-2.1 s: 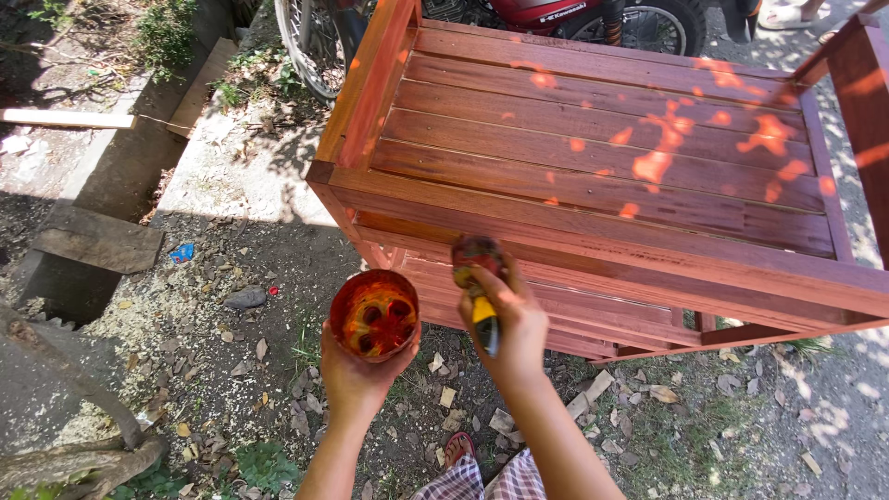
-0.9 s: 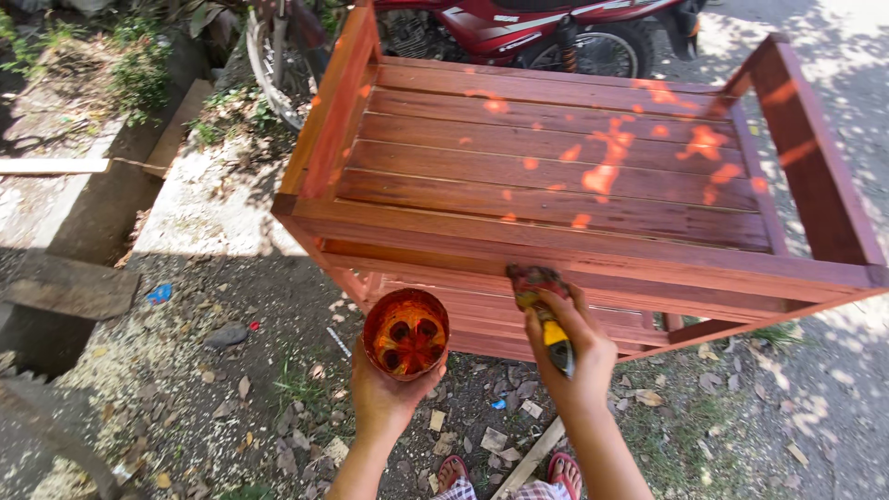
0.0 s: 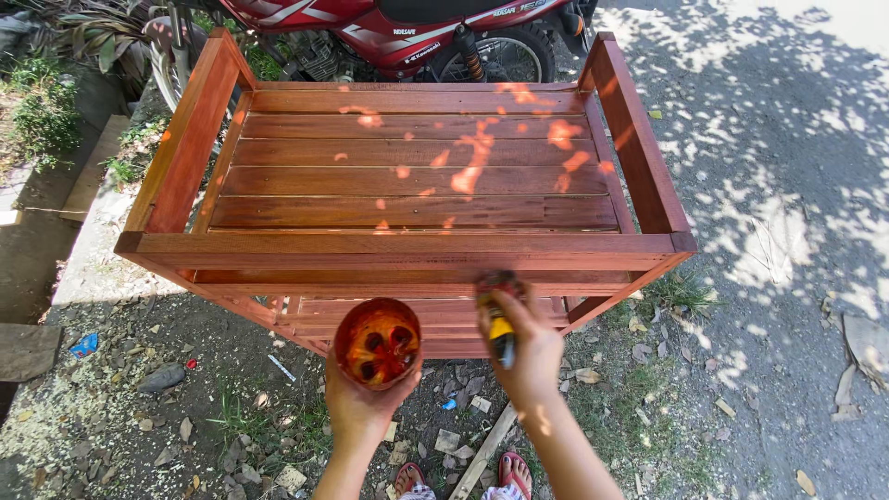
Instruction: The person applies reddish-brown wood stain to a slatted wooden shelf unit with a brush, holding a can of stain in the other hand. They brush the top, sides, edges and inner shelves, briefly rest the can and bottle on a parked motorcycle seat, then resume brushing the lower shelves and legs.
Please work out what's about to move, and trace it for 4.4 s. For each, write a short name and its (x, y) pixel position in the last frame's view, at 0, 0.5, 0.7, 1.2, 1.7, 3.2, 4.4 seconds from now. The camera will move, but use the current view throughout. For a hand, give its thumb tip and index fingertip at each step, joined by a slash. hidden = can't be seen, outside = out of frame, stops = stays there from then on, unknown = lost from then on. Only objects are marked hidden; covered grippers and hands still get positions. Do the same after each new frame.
cut plastic stain container: (378, 344) (355, 350) (387, 345) (417, 336) (414, 338) (450, 338) (390, 344)
yellow-and-black-handled paintbrush: (500, 314) (545, 316) (625, 319) (580, 320) (584, 355) (600, 325) (495, 330)
left hand: (419, 370)/(359, 333) (399, 375)/(336, 336) (428, 374)/(370, 333) (454, 371)/(401, 325) (451, 370)/(399, 324) (480, 380)/(433, 325) (428, 378)/(383, 334)
right hand: (479, 308)/(493, 291) (532, 318)/(542, 294) (607, 314)/(625, 295) (567, 317)/(582, 297) (573, 364)/(566, 334) (593, 338)/(591, 340) (488, 347)/(492, 351)

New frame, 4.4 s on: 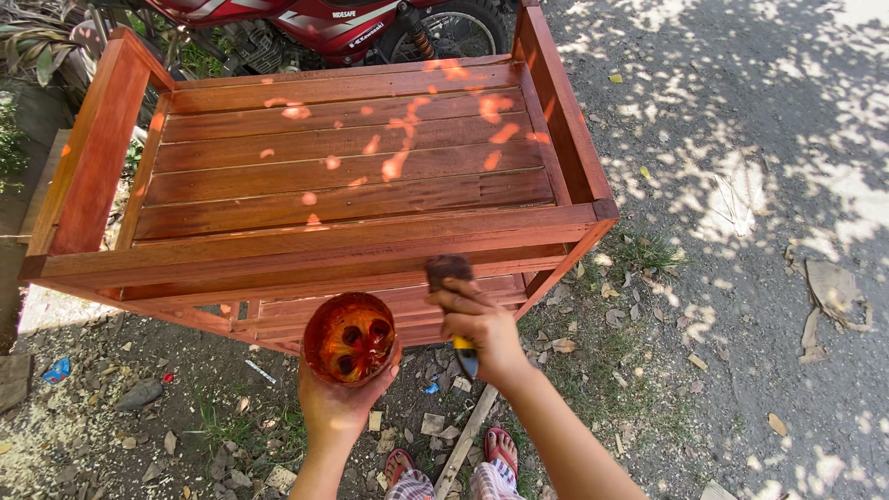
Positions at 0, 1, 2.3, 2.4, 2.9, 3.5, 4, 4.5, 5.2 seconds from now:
cut plastic stain container: (350, 339) (313, 353) (185, 392) (181, 404) (152, 434) (162, 415) (157, 417) (171, 406) (328, 326)
yellow-and-black-handled paintbrush: (456, 312) (515, 296) (317, 317) (289, 319) (280, 308) (258, 303) (275, 294) (349, 295) (540, 281)
left hand: (393, 368)/(341, 329) (357, 341)/(294, 305) (246, 404)/(182, 380) (242, 410)/(167, 397) (214, 435)/(148, 420) (227, 414)/(149, 411) (225, 416)/(142, 414) (233, 404)/(151, 406) (369, 355)/(310, 320)
right hand: (451, 331)/(454, 334) (504, 282)/(507, 284) (302, 315)/(302, 318) (274, 318)/(274, 321) (285, 294)/(288, 288) (248, 298)/(257, 286) (270, 282)/(276, 276) (346, 280)/(355, 273) (546, 264)/(545, 264)

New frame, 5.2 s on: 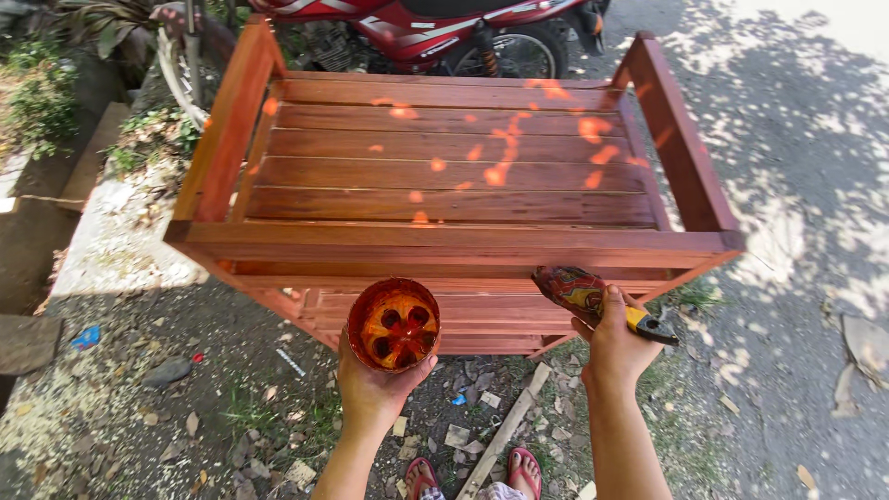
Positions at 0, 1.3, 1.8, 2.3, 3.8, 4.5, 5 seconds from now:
cut plastic stain container: (394, 325) (610, 352) (613, 346) (629, 334) (617, 167) (621, 176) (621, 176)
yellow-and-black-handled paintbrush: (606, 306) (609, 376) (576, 371) (613, 345) (717, 218) (733, 240) (772, 276)
left hand: (431, 359)/(378, 317) (564, 375)/(520, 304) (544, 355)/(535, 303) (572, 347)/(527, 280) (573, 224)/(560, 162) (536, 218)/(505, 163) (528, 248)/(521, 193)
right hand: (615, 289)/(611, 290) (585, 370)/(592, 332) (557, 373)/(565, 348) (591, 351)/(593, 317) (748, 218)/(729, 223) (781, 242)/(744, 228) (758, 269)/(782, 247)

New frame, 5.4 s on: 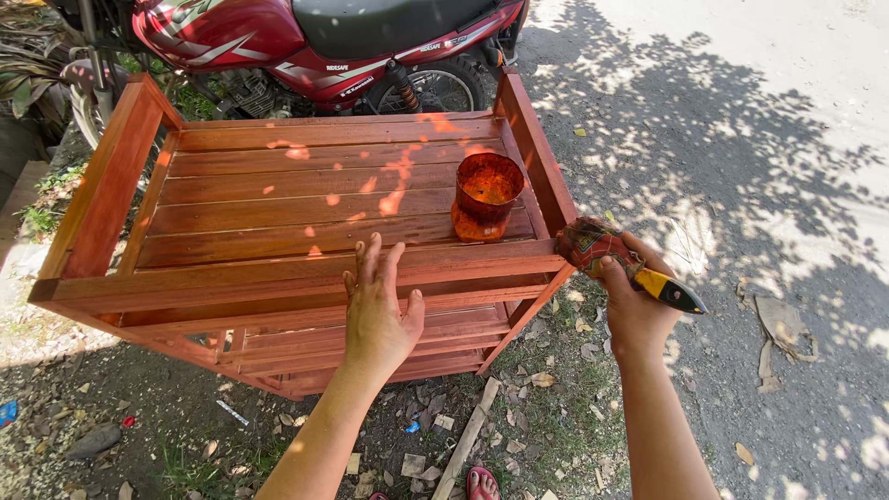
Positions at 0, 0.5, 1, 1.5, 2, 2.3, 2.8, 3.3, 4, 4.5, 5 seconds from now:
yellow-and-black-handled paintbrush: (628, 268) (483, 264) (359, 273) (540, 268) (653, 253) (656, 253) (507, 265) (362, 263) (345, 214) (299, 225) (129, 246)
left hand: (415, 294)/(396, 246) (356, 321)/(317, 276) (298, 339)/(236, 306) (365, 319)/(313, 274) (451, 315)/(409, 263) (479, 321)/(437, 267) (412, 329)/(360, 282) (319, 345)/(245, 317) (284, 337)/(197, 324) (271, 328)/(179, 322) (241, 339)/(143, 322)
right hand: (606, 259)/(624, 236) (460, 263)/(474, 233) (337, 275)/(344, 241) (515, 267)/(527, 237) (639, 249)/(657, 228) (636, 249)/(653, 224) (484, 264)/(493, 231) (340, 270)/(337, 235) (331, 238)/(316, 207) (286, 249)/(267, 220) (122, 268)/(88, 241)

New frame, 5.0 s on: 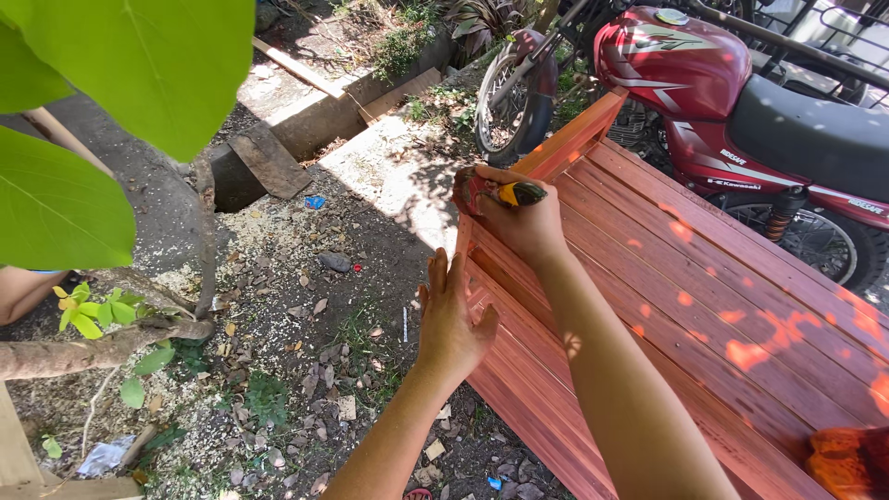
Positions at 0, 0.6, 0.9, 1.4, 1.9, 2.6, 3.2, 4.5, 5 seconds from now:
yellow-and-black-handled paintbrush: (497, 193) (507, 189) (509, 190) (657, 302) (844, 491) outside (804, 390) outside outside
left hand: (491, 310)/(457, 244) (479, 303)/(442, 248) (485, 294)/(444, 239) (560, 314)/(540, 244) (660, 399)/(669, 317) (739, 427)/(746, 343) (706, 398)/(718, 325) (716, 466)/(751, 400) (667, 490)/(714, 439)
right hand: (482, 203)/(482, 172) (491, 199)/(492, 171) (493, 201)/(494, 171) (625, 308)/(632, 279) (792, 476)/(825, 442) outside (775, 405)/(810, 406) outside outside

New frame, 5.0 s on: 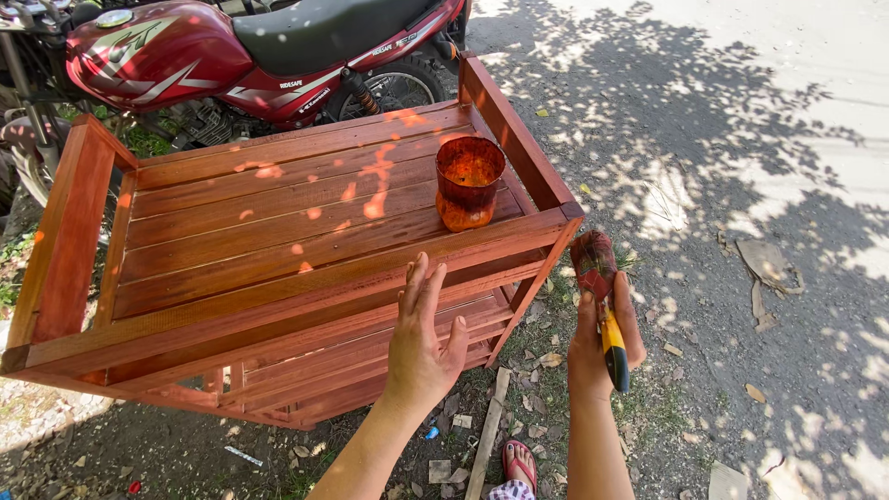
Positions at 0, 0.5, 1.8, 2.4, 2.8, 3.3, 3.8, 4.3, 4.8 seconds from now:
yellow-and-black-handled paintbrush: (603, 306) (540, 292) (529, 308) (581, 295) (563, 303) (491, 317) (531, 313) (361, 376) (550, 310)
left hand: (460, 319)/(439, 264) (407, 345)/(387, 296) (405, 321)/(384, 275) (402, 325)/(381, 279) (416, 319)/(396, 269) (407, 314)/(386, 265) (362, 325)/(332, 282) (262, 367)/(229, 325) (335, 347)/(306, 302)
right hand: (589, 296)/(620, 276) (529, 277)/(562, 256) (503, 307)/(515, 274) (561, 284)/(587, 263) (543, 294)/(561, 271) (475, 301)/(495, 275) (512, 303)/(539, 274) (351, 374)/(342, 343) (537, 296)/(562, 271)

